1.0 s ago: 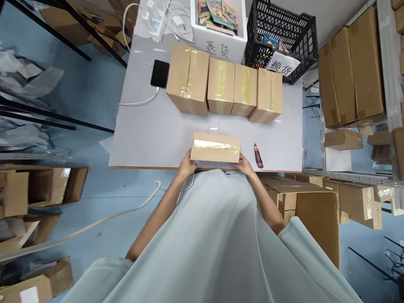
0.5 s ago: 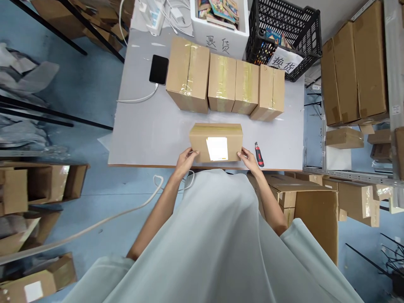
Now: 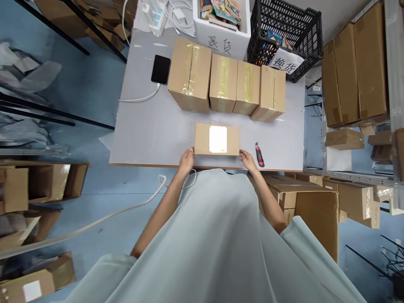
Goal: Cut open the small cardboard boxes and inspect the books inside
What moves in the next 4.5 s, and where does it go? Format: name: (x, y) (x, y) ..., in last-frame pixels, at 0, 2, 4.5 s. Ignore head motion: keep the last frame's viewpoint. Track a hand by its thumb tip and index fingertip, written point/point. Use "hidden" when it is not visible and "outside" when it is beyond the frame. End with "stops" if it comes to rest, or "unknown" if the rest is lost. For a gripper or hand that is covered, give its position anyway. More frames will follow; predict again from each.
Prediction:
small taped cardboard box with white label: (217, 140) (233, 141) (211, 145)
left hand: (193, 149)/(197, 146) (251, 141)/(251, 138) (196, 144)/(192, 139)
right hand: (238, 153)/(235, 149) (257, 143)/(253, 151) (230, 155)/(235, 155)

